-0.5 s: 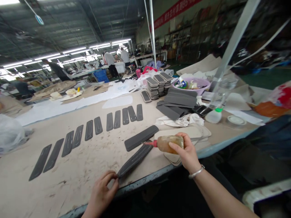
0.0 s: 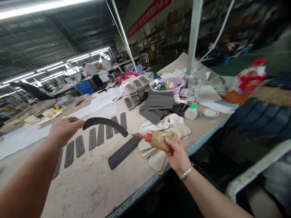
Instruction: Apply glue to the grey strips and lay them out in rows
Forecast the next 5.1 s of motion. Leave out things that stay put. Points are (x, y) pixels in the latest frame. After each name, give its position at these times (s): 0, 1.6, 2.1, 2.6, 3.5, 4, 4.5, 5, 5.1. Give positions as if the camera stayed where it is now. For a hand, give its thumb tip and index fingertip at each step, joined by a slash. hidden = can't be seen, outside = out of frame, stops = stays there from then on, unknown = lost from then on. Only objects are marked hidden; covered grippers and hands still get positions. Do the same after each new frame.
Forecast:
glue bottle with red nozzle: (161, 140) (159, 139) (155, 142) (150, 145) (143, 150) (142, 151) (144, 150) stops
right hand: (167, 138)/(170, 134) (168, 138)/(168, 138) (163, 140)/(164, 139) (157, 143)/(159, 141) (150, 147)/(153, 144) (149, 148)/(152, 145) (151, 147)/(154, 144) stops

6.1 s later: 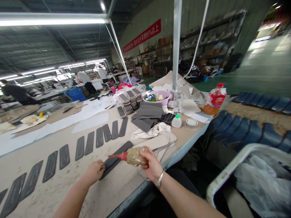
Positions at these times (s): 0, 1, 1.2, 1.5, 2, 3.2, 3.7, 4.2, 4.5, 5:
glue bottle with red nozzle: (135, 156) (134, 156) (135, 155) (136, 155) (120, 183) (109, 194) (126, 167) (100, 210) outside (117, 193)
grey strip: (115, 160) (108, 159) (106, 157) (96, 171) outside outside (76, 212) outside (72, 215) (75, 214)
left hand: (102, 168)/(103, 172) (102, 170)/(103, 170) (100, 166)/(101, 167) (94, 191)/(92, 193) outside outside outside outside outside outside
right hand: (141, 153)/(143, 150) (139, 152)/(142, 150) (140, 152)/(143, 150) (141, 153)/(144, 151) (122, 184)/(128, 170) (115, 197)/(111, 192) (129, 169)/(128, 163) (107, 211)/(104, 203) outside/(98, 217) (122, 194)/(119, 187)

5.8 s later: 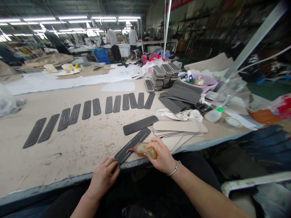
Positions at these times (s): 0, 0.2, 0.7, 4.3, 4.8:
glue bottle with red nozzle: (145, 150) (157, 138) (160, 135) (154, 137) (159, 135)
grey strip: (132, 145) (132, 145) (130, 146) (16, 141) (16, 141)
right hand: (148, 154)/(147, 148) (160, 141)/(160, 136) (162, 136)/(164, 131) (155, 134)/(160, 128) unknown

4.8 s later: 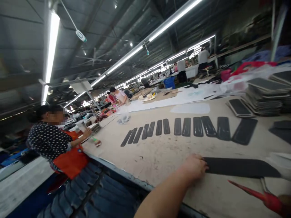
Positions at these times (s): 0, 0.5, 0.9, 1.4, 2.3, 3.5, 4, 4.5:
glue bottle with red nozzle: outside outside outside outside (227, 203) (232, 203) (245, 212) outside
grey strip: (239, 167) (239, 166) (240, 165) (226, 190) (223, 188) (221, 186) (229, 193) (223, 189)
left hand: (210, 169)/(209, 168) (208, 166)/(208, 166) (202, 158)/(204, 160) (195, 197)/(198, 194) (191, 196)/(193, 195) (191, 195)/(194, 196) (192, 200)/(194, 201) (192, 199)/(194, 200)

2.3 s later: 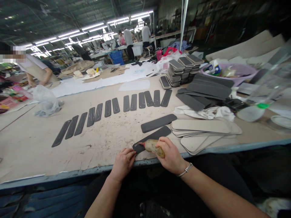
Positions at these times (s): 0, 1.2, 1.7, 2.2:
glue bottle with red nozzle: (153, 147) (155, 145) (160, 146) (165, 148)
right hand: (159, 153)/(155, 146) (158, 148)/(160, 142) unknown

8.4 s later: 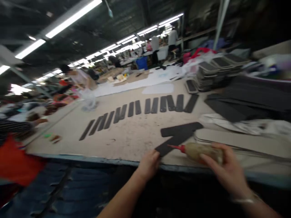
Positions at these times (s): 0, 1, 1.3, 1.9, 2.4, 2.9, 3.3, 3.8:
glue bottle with red nozzle: hidden (193, 149) (204, 141) (186, 154) (184, 160) (212, 145) (194, 151) (215, 140)
grey strip: (175, 140) (173, 144) stops

